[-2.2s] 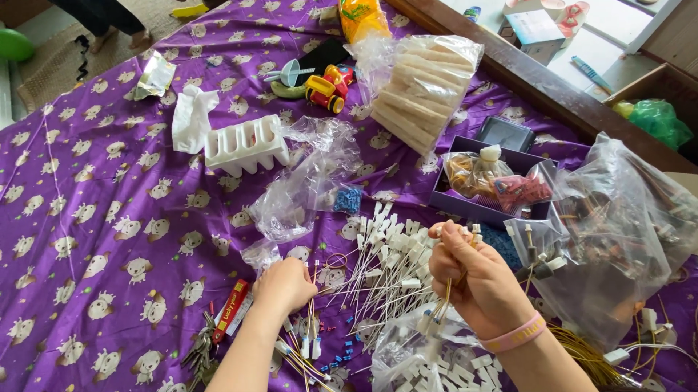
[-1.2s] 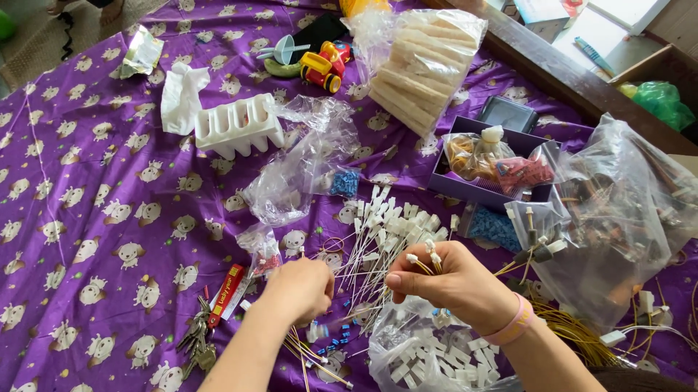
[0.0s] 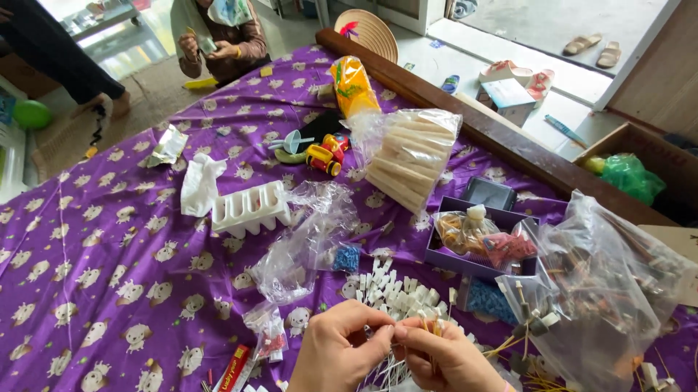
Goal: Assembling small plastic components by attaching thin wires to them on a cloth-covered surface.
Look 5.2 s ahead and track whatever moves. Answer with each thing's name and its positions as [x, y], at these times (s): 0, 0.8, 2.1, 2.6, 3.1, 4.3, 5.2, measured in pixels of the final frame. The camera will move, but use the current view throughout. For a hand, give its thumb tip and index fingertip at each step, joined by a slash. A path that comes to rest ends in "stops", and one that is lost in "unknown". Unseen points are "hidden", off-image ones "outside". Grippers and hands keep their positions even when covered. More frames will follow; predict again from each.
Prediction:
bundle of yellow wires with white connectors: [433, 335] [443, 330] [437, 343] [454, 333] [454, 334] [436, 342] [433, 336]
single yellow wire with white connector: [393, 330] [401, 334] [382, 342] hidden hidden hidden hidden
single yellow wire with white connector: hidden hidden hidden [310, 367] [310, 367] outside [390, 337]
left hand: [393, 327]/[397, 332] [395, 338]/[403, 335] [392, 350]/[396, 336] [304, 312]/[308, 321] [308, 329]/[304, 331] [300, 388]/[292, 372] [386, 339]/[397, 336]
right hand: [399, 327]/[396, 335] [406, 323]/[398, 321] [395, 336]/[396, 350] [425, 309]/[434, 320] [422, 299]/[415, 311] [393, 338]/[393, 349] [399, 330]/[399, 341]

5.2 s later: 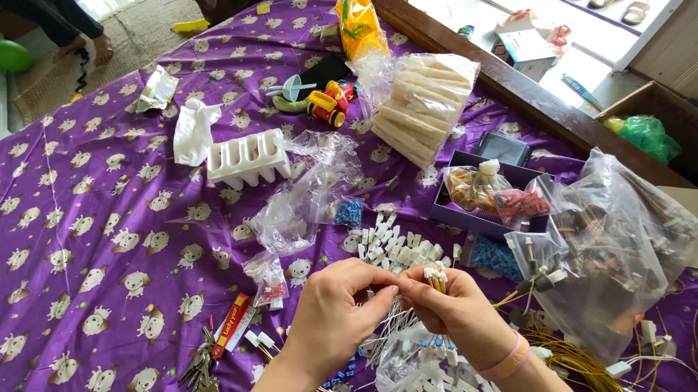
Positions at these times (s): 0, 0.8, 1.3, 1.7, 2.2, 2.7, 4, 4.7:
bundle of yellow wires with white connectors: [437, 289] [442, 288] [440, 290] [441, 296] [458, 285] [476, 274] [429, 317] [426, 306]
single yellow wire with white connector: [395, 287] [394, 289] [394, 291] [381, 298] [416, 275] hidden hidden hidden
single yellow wire with white connector: hidden hidden hidden hidden hidden hidden [310, 343] [375, 311]
left hand: [392, 289]/[403, 286] [393, 296]/[391, 288] [396, 290]/[405, 298] [396, 303]/[395, 295] [368, 301]/[361, 312] [311, 351]/[314, 350] [309, 332]/[312, 324] [373, 304]/[377, 316]
right hand: [403, 281]/[403, 292] [401, 281]/[401, 296] [404, 283]/[404, 295] [396, 294]/[397, 306] [430, 258]/[426, 273] [471, 223]/[464, 248] [385, 334]/[383, 339] [380, 304]/[386, 327]

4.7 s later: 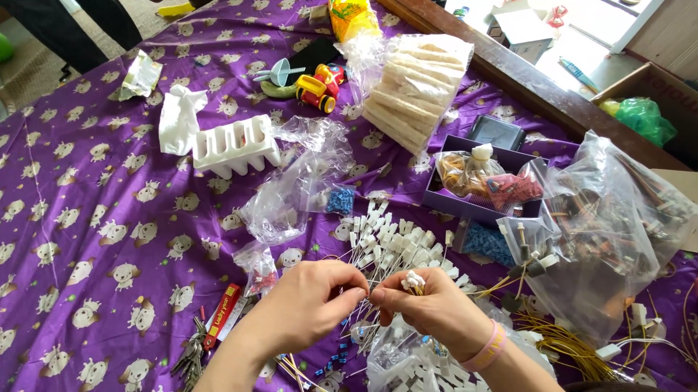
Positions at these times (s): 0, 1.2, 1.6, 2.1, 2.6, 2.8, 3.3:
bundle of yellow wires with white connectors: [417, 293] [435, 278] [434, 276] [432, 281] [437, 279] [430, 286] [436, 283]
single yellow wire with white connector: [365, 298] [389, 277] [384, 278] [383, 279] [389, 275] [377, 282] [381, 274]
left hand: [363, 292]/[368, 304] [389, 273]/[394, 273] [382, 284]/[388, 288] [384, 284]/[384, 280] [385, 278]/[400, 266] [382, 287]/[387, 281] [386, 282]/[377, 271]
right hand: [371, 292]/[377, 314] [396, 269]/[392, 283] [395, 266]/[389, 253] [389, 272]/[391, 291] [399, 268]/[395, 279] [385, 277]/[384, 295] [398, 268]/[391, 273]

